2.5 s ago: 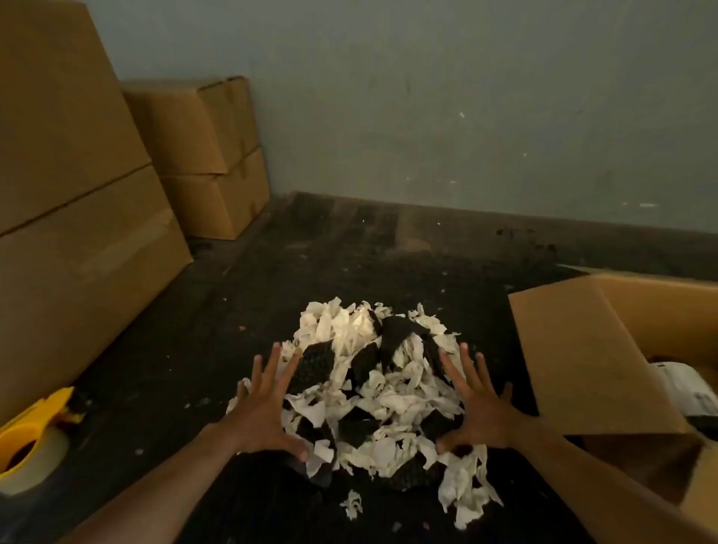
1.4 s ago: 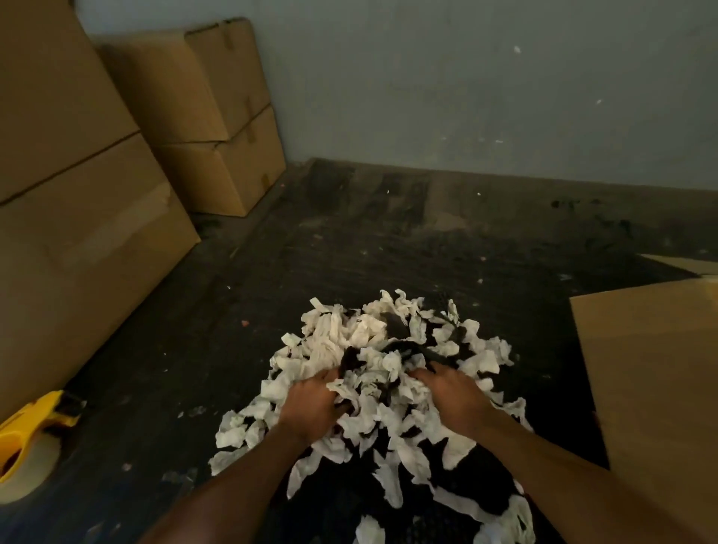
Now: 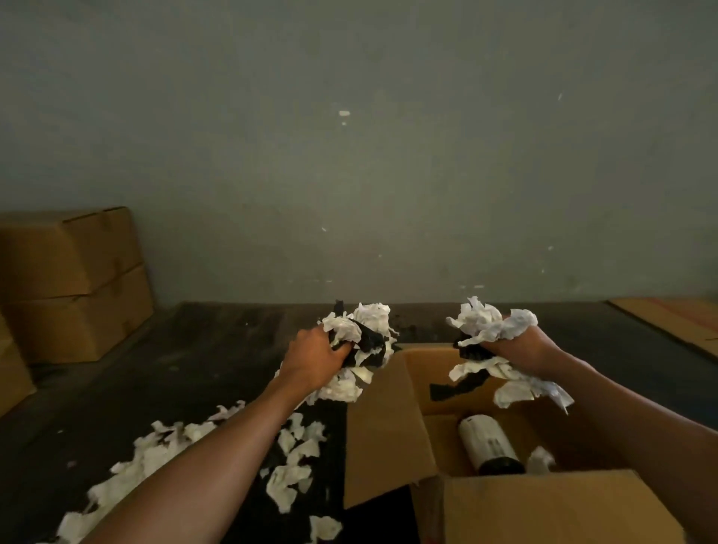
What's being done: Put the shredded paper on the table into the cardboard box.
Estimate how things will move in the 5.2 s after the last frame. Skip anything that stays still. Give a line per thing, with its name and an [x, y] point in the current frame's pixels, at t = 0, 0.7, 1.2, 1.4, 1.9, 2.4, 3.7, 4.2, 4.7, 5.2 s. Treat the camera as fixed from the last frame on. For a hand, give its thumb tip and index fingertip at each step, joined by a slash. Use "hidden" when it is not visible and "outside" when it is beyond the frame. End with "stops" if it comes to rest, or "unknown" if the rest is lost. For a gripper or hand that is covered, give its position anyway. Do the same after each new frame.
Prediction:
handful of white and black paper shreds: [353, 348] [453, 406] [453, 441] [446, 438] [451, 429] [450, 446] [434, 451] [434, 451] [434, 451] hidden
handful of white and black paper shreds: [496, 353] [526, 412] [540, 447] [531, 448] [540, 457] [535, 440] [537, 444] [537, 444] [537, 444] hidden
left hand: [350, 341]/[342, 343] [490, 399]/[446, 373] [477, 467]/[465, 464] [470, 458]/[454, 436] [499, 472]/[479, 459] [495, 501]/[465, 499] [456, 434]/[439, 415] [482, 490]/[456, 459] [469, 386]/[459, 358] [234, 524]/[210, 471]
right hand: [473, 345]/[488, 330] [521, 399]/[508, 376] [542, 438]/[529, 437] [520, 434]/[509, 412] [522, 449]/[483, 413] [555, 489]/[539, 477] [498, 432]/[493, 410] [559, 491]/[542, 475] [510, 404]/[500, 390] [316, 515]/[318, 449]

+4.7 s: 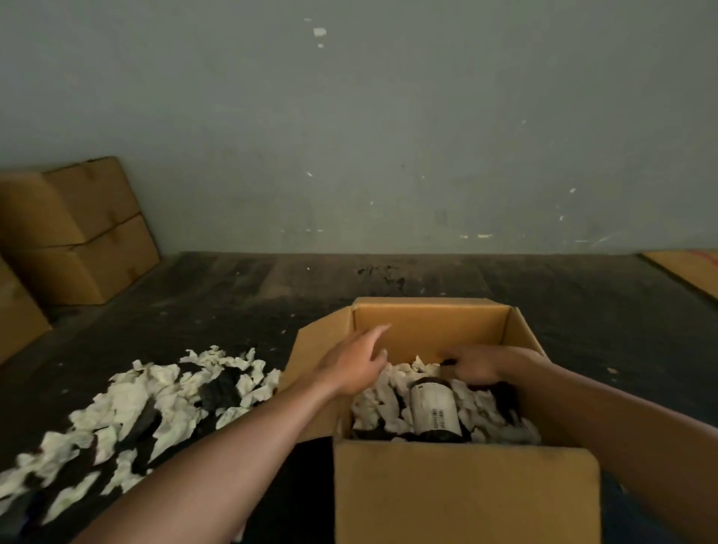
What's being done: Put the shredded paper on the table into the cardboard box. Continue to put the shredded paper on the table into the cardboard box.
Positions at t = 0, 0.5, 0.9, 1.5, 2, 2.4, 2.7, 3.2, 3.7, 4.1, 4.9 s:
handful of white paper shreds: [151, 398] [151, 398] [151, 398] [151, 398] [142, 413] [137, 402] [148, 419] [150, 422] [103, 375] [83, 345] [222, 347]
handful of white paper shreds with black plastic: [219, 379] [219, 379] [219, 379] [219, 379] [213, 389] [172, 386] [176, 412] [183, 437] [170, 363] [203, 313] [430, 325]
left hand: [388, 348]/[389, 318] [120, 462]/[109, 413] outside [25, 509]/[17, 472] [78, 403]/[75, 403] [93, 454]/[113, 374] [120, 441]/[144, 382] [119, 433]/[129, 413] [76, 371]/[79, 375] [52, 345]/[56, 354] [197, 353]/[202, 374]
right hand: [436, 368]/[438, 352] [185, 463]/[199, 403] outside/[242, 507] [65, 502]/[103, 434] [220, 350]/[243, 346] [146, 411]/[163, 349] [135, 440]/[149, 388] [162, 454]/[160, 422] [152, 360]/[155, 367] [180, 309]/[185, 318] [408, 317]/[424, 339]

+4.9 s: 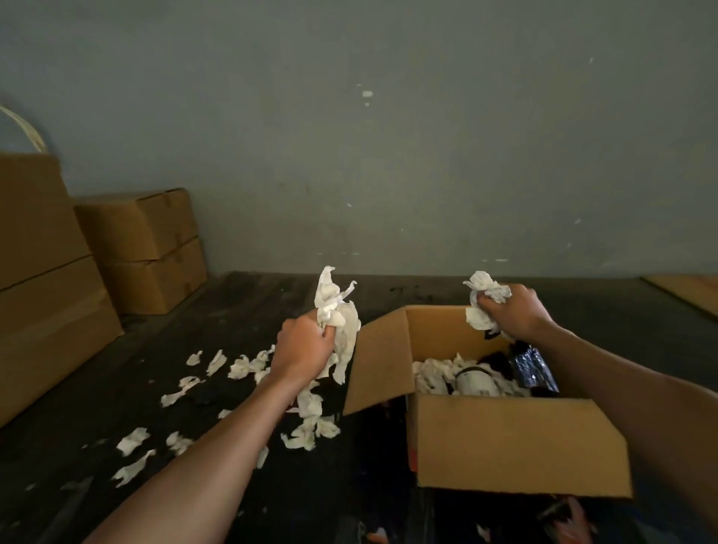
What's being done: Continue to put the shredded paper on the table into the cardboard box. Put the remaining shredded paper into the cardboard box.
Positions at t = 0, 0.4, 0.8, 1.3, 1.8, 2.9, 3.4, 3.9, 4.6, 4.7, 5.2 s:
handful of white paper shreds: [335, 320] [453, 304] [446, 351] [436, 374] [432, 369] [432, 369] hidden hidden hidden hidden hidden
handful of white paper shreds with black plastic: [489, 305] [510, 306] [488, 343] [478, 371] [493, 366] [493, 366] hidden hidden hidden hidden hidden
small handful of black and white shreds: hidden hidden hidden hidden hidden hidden hidden [183, 455] [204, 457] [214, 453] [206, 471]
left hand: [336, 314]/[333, 332] [454, 297]/[450, 315] [467, 358]/[438, 338] [470, 389]/[449, 358] [483, 388]/[453, 365] [475, 403]/[470, 414] [374, 345]/[366, 329] outside/[180, 527] [211, 465]/[167, 431] [218, 456]/[187, 421] [141, 426]/[131, 406]
right hand: [476, 296]/[487, 314] [504, 296]/[509, 307] [484, 336]/[477, 326] [479, 366]/[473, 362] [499, 399]/[487, 368] [523, 403]/[522, 411] [411, 359]/[406, 334] [309, 542]/[316, 472] [284, 405]/[307, 383] [261, 406]/[279, 388] [293, 354]/[304, 351]

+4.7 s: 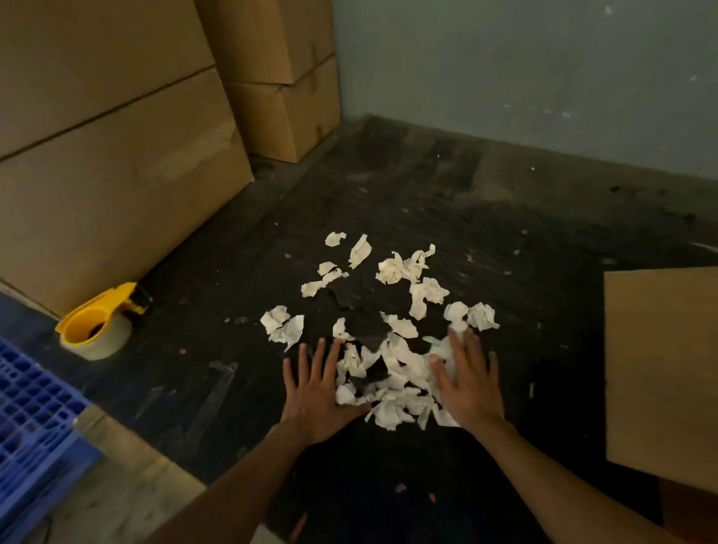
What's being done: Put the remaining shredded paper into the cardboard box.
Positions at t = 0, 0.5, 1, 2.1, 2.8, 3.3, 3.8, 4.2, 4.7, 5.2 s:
small handful of black and white shreds: [353, 365] [338, 365] [338, 365] [346, 371] [350, 348] [413, 272] outside outside outside outside
small handful of white and black shreds: [409, 376] [406, 362] [406, 362] [390, 370] [390, 357] [536, 304] outside outside outside outside
left hand: [373, 401]/[334, 337] [282, 326]/[270, 294] [318, 261]/[305, 241] [335, 402]/[347, 312] [335, 346]/[341, 313] [391, 282]/[397, 249] outside outside outside outside
right hand: [433, 354]/[450, 325] [470, 275]/[480, 270] [436, 239]/[428, 241] [377, 396]/[385, 311] [388, 349]/[386, 333] [542, 282]/[537, 294] outside outside outside outside

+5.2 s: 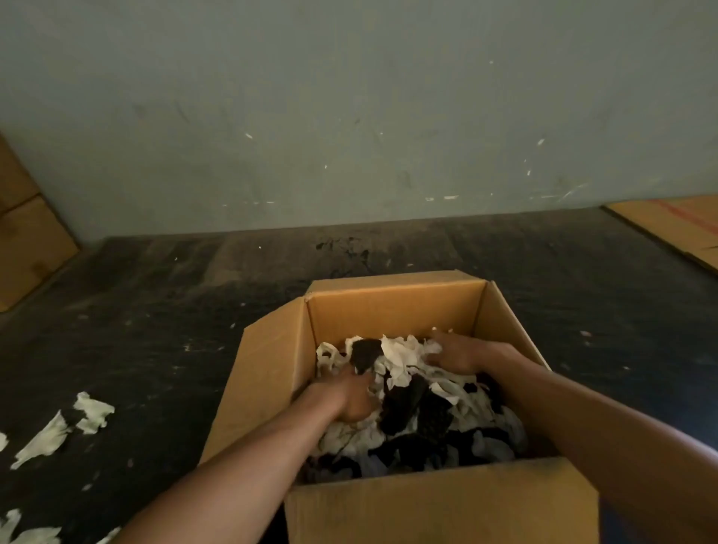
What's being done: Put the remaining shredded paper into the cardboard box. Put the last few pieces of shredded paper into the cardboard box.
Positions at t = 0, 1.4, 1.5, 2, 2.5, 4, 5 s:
small wad of white paper scraps: hidden outside outside outside outside outside [11, 522]
bunch of white paper scraps: [67, 426] [67, 426] [67, 426] [67, 426] [67, 426] [31, 517] [54, 479]
left hand: [377, 399]/[370, 367] [322, 344]/[317, 300] [275, 355]/[270, 307] outside outside outside/[6, 418] outside/[12, 499]
right hand: [423, 359]/[424, 335] [368, 346]/[377, 304] [330, 353]/[344, 304] outside outside outside [31, 494]/[53, 463]

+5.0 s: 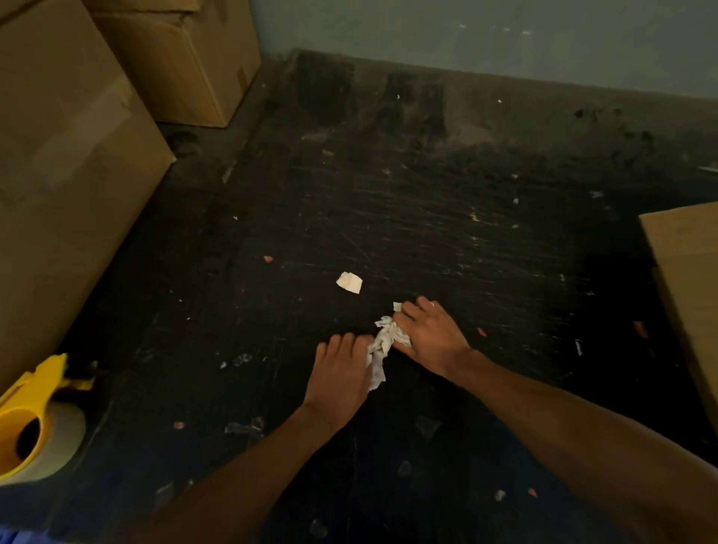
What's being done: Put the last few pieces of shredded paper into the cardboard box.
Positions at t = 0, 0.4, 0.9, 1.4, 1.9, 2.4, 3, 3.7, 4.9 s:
small wad of white paper scraps: [370, 359] [339, 292] [365, 301] [437, 319] outside outside outside outside hidden
bunch of white paper scraps: [395, 329] [413, 302] [488, 341] [630, 388] outside outside outside outside outside
left hand: [374, 368]/[369, 339] [339, 302]/[342, 279] [358, 314]/[365, 291] [454, 313]/[435, 335] outside outside outside outside outside
right hand: [391, 340]/[390, 314] [426, 318]/[428, 307] [508, 342]/[506, 353] [660, 383]/[658, 392] outside outside outside outside outside

